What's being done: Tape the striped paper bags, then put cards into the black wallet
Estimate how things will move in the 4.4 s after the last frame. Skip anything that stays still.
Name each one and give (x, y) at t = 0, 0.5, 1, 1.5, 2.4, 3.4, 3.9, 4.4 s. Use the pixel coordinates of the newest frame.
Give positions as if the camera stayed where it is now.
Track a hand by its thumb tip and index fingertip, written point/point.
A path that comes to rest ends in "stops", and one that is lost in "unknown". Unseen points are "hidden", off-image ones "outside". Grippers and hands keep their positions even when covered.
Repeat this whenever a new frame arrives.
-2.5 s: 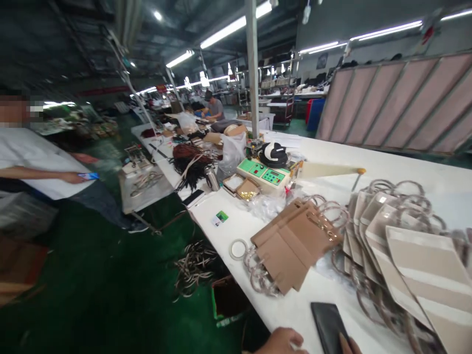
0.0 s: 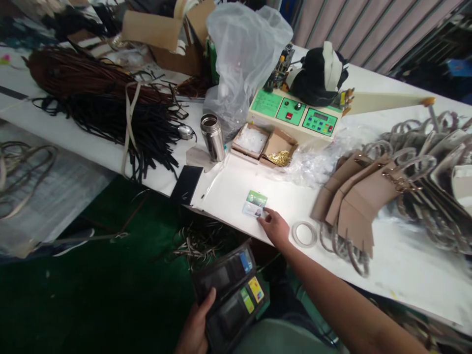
black wallet: (229, 293) (232, 294) (246, 298) (318, 328) (296, 341) (232, 319) (284, 314) (359, 323)
white photo ID card: (252, 210) (254, 210) (272, 217) (355, 285) (280, 305) (206, 295) (247, 277) (306, 277)
green bank card: (257, 198) (257, 198) (257, 198) (257, 198) (257, 198) (258, 203) (330, 238) (413, 255)
left hand: (221, 288)/(220, 277) (223, 288)/(220, 277) (235, 290)/(232, 278) (308, 322)/(289, 283) (290, 330)/(275, 294) (211, 315)/(212, 293) (269, 308)/(257, 279) (359, 324)/(319, 279)
right hand: (261, 218)/(265, 210) (262, 218)/(265, 209) (287, 221)/(284, 219) (410, 296)/(382, 276) (329, 332)/(305, 300) (266, 206)/(268, 205) (368, 250)/(346, 235) outside/(435, 255)

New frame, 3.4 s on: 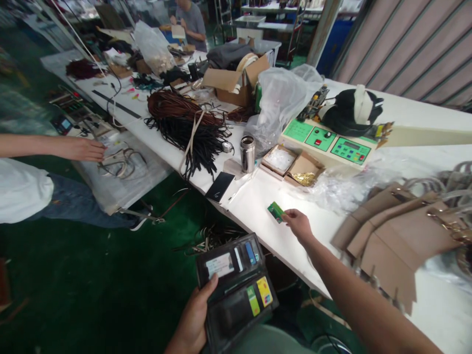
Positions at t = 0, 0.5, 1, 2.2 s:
black wallet: (236, 289) (278, 295) (345, 321) outside
white photo ID card: (220, 266) (256, 261) (310, 275) (458, 353)
green bank card: (277, 211) (328, 242) (406, 273) outside
left hand: (222, 276)/(225, 267) (266, 278)/(262, 263) (338, 306)/(314, 274) outside/(469, 352)
right hand: (283, 215)/(285, 216) (360, 255)/(348, 245) outside/(442, 284) outside

